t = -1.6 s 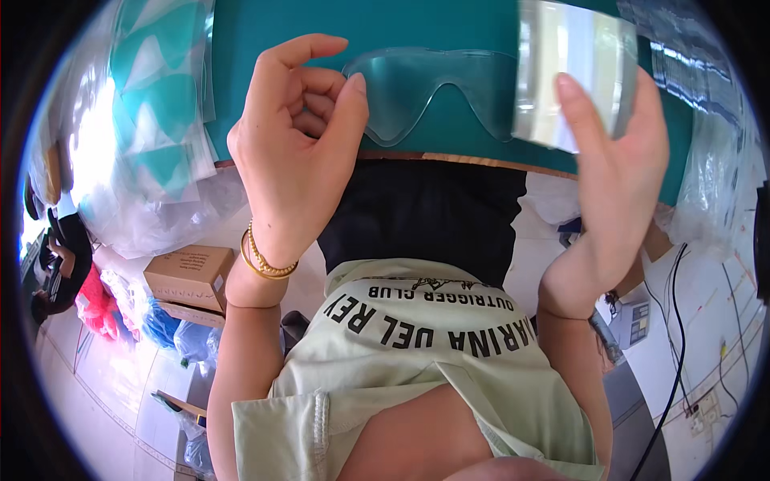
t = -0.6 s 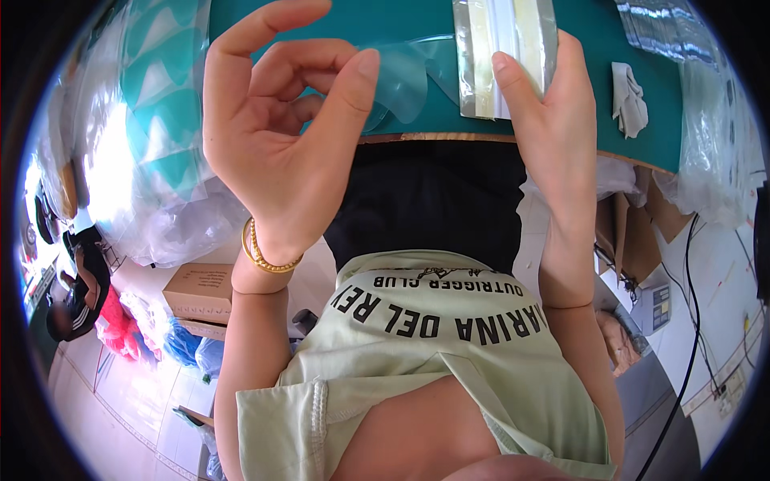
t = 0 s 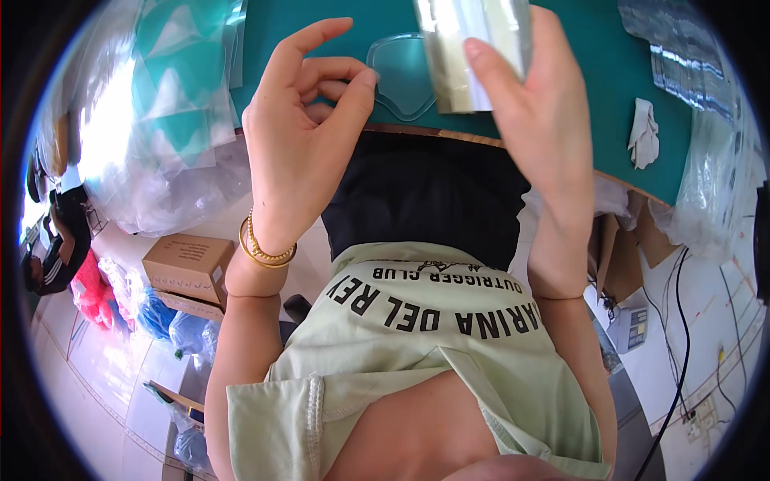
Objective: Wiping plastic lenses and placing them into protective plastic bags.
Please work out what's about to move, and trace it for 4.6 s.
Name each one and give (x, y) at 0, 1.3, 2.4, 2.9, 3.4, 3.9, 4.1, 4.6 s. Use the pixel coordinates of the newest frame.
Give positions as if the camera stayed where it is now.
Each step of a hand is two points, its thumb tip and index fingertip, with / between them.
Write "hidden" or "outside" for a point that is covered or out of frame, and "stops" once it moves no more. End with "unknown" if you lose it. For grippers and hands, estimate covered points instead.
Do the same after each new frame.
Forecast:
striped squeegee card: (473, 48) (597, 62) stops
small white cloth: (644, 133) (644, 133) (644, 124) (377, 68) (405, 35) (567, 143) (645, 146) (644, 146)
clear goggle lens: (419, 67) (463, 71) hidden hidden hidden outside stops
clear goggle lens: hidden hidden (475, 57) (470, 49) (391, 72) (447, 53) stops
lens-shaped protective film: (416, 67) (462, 71) hidden hidden hidden hidden hidden hidden
left hand: (366, 76)/(345, 31) (440, 65)/(442, 39) (410, 99)/(405, 16) (383, 107)/(376, 27) (385, 108)/(372, 37) (387, 95)/(363, 30) (233, 69)/(201, 39) (155, 119)/(127, 101)

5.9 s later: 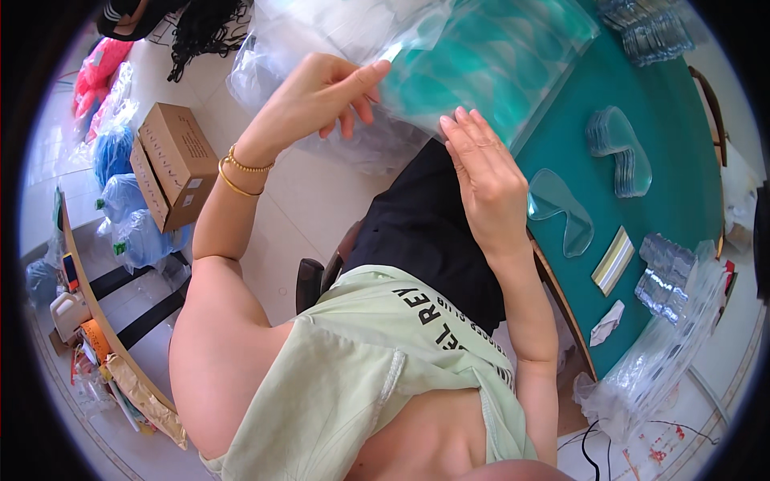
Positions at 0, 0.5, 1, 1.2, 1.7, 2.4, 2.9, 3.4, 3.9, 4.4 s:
lens-shaped protective film: hidden (441, 123) (594, 114) (617, 161) (531, 283) (560, 212) stops
clear backing sheet with green films: (481, 66) (481, 68) (457, 84) (464, 89) stops
left hand: (386, 74)/(370, 101) (421, 97)/(422, 110) (372, 97)/(366, 101) (416, 115)/(398, 80) (515, 263)/(521, 254) (538, 185)/(553, 164) (534, 180)/(547, 159) stops
right hand: (452, 147)/(447, 121) (421, 107)/(434, 102) (643, 125)/(629, 121) (628, 177)/(639, 181) (584, 303)/(585, 284) (596, 250)/(585, 252) (593, 242)/(582, 248) (592, 242)/(580, 249) (590, 242)/(579, 249) (610, 255)/(620, 262)

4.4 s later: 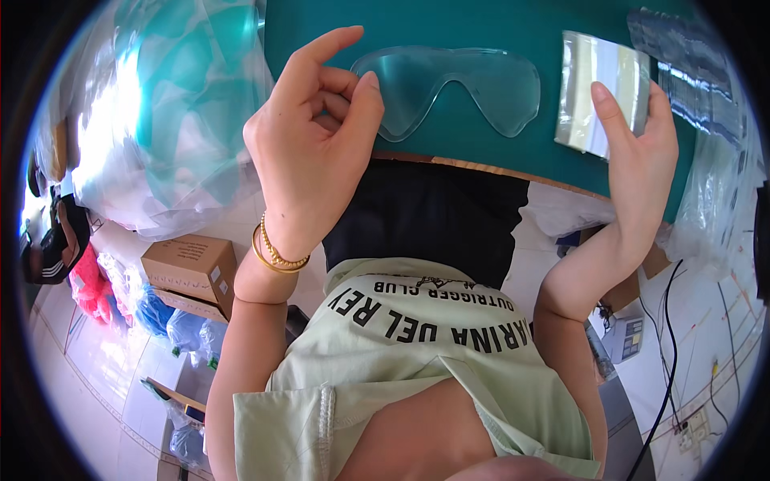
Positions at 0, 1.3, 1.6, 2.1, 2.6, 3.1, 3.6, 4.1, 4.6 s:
striped squeegee card: (603, 96) (490, 55) (425, 59) (403, 70) (606, 69) stops
small white cloth: (647, 168) (647, 168) (647, 168) (647, 168) (647, 168) (647, 168) (647, 168) (508, 85) (382, 81)
clear goggle lens: (450, 75) (450, 75) (450, 75) (452, 74) (454, 73) outside hidden hidden hidden
clear goggle lens: hidden hidden hidden hidden hidden hidden (473, 73) (473, 73) (412, 66)
lens-shaped protective film: (450, 75) (409, 78) (371, 90) (414, 80) (454, 74) outside hidden hidden hidden
left hand: (373, 83)/(360, 39) (392, 73)/(357, 4) (356, 103)/(341, 39) (337, 117)/(321, 51) (433, 81)/(423, 36) outside (384, 90)/(375, 6) (408, 126)/(392, 39) (387, 124)/(377, 44)
right hand: (592, 85)/(616, 81) (502, 41)/(526, 18) (447, 42)/(476, 10) (402, 74)/(440, 25) unknown

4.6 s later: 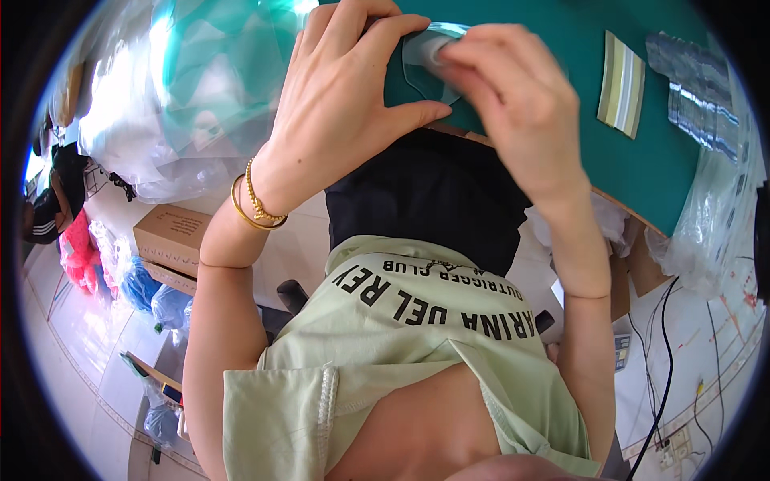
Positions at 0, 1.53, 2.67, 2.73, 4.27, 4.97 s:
small white cloth: (433, 53) (651, 161) stops
clear goggle lens: (445, 54) (485, 63) stops
lens-shaped protective film: hidden (228, 43) (461, 46) (513, 81) (488, 67) (489, 64)
clear backing sheet with green films: (229, 72) (236, 35) (223, 50) stops
left hand: (423, 99)/(428, 23) (184, 82)/(174, 73) (274, 71)/(300, 39) (371, 107)/(367, 79) (417, 56)/(394, 4) (418, 55)/(402, 4)
right hand: (464, 61)/(465, 46) (247, 7)/outside (504, 99)/(562, 48) (618, 117)/(629, 80) unknown

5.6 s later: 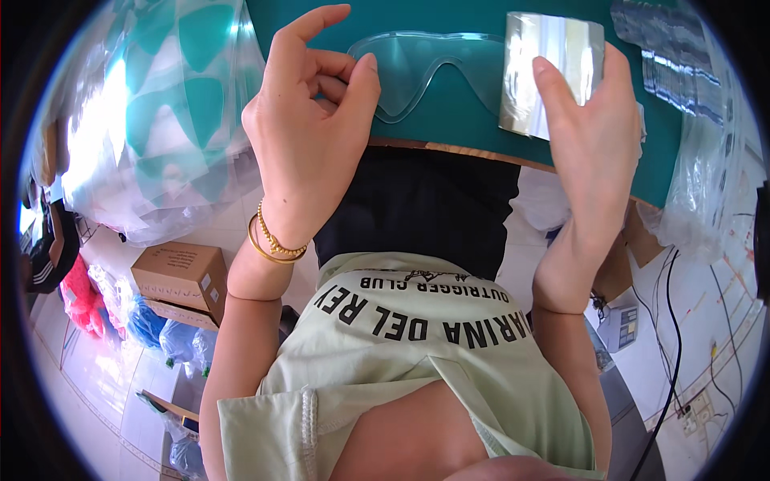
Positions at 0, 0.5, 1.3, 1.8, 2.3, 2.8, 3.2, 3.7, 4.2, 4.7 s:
striped squeegee card: (552, 77) (537, 64) (444, 43) (603, 64) (586, 63) stops
small white cloth: (640, 123) (640, 123) (640, 123) (640, 123) (640, 123) (640, 123) (631, 132) (390, 41) (485, 62) (632, 151)
clear goggle lens: (443, 60) (443, 60) (443, 60) (443, 60) outside outside stops
clear goggle lens: hidden hidden hidden hidden (699, 53) (455, 55) (438, 55) (390, 65) (437, 55) (387, 71)
lens-shaped protective film: (440, 60) (437, 59) (389, 68) (389, 68) outside hidden hidden hidden hidden hidden
left hand: (367, 64)/(340, 18) (399, 59)/outside (344, 97)/(317, 35) (368, 65)/(359, 19) outside unknown
right hand: (545, 61)/(580, 53) (527, 42)/(548, 31) (445, 31)/(476, 8) (606, 51)/(610, 51) (713, 78)/(712, 61) (509, 60)/(501, 25) (635, 116)/(642, 103) (419, 53)/(413, 38) (480, 39)/(500, 48) (645, 136)/(649, 134)

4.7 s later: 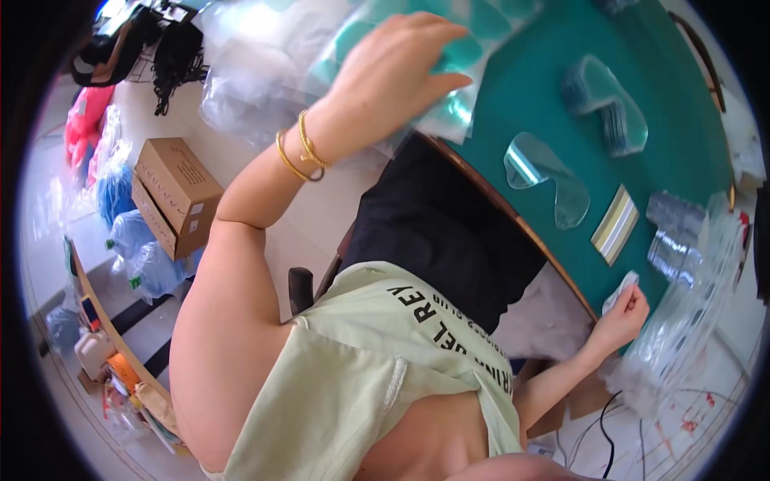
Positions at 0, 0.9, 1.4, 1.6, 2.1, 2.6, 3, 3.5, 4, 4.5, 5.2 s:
lens-shaped protective film: hidden hidden (394, 35) (389, 28) outside (586, 150) (563, 209) (525, 299) (542, 251) (554, 183) (553, 183)
clear backing sheet with green films: (427, 60) (403, 39) (388, 51) (387, 52) (401, 65) stops
left hand: (468, 87)/(463, 38) outside outside outside (332, 6)/outside (527, 100)/(540, 97) (525, 181)/(525, 166) (497, 259)/(503, 257) (512, 226)/(529, 214) (515, 148)/(524, 113) (515, 147)/(524, 112)
right hand: (634, 288)/(637, 288) outside outside outside outside (627, 188)/(642, 175) (603, 249)/(597, 249) (561, 312)/(564, 313) (584, 278)/(584, 282) (588, 227)/(582, 235) (584, 226)/(579, 235)

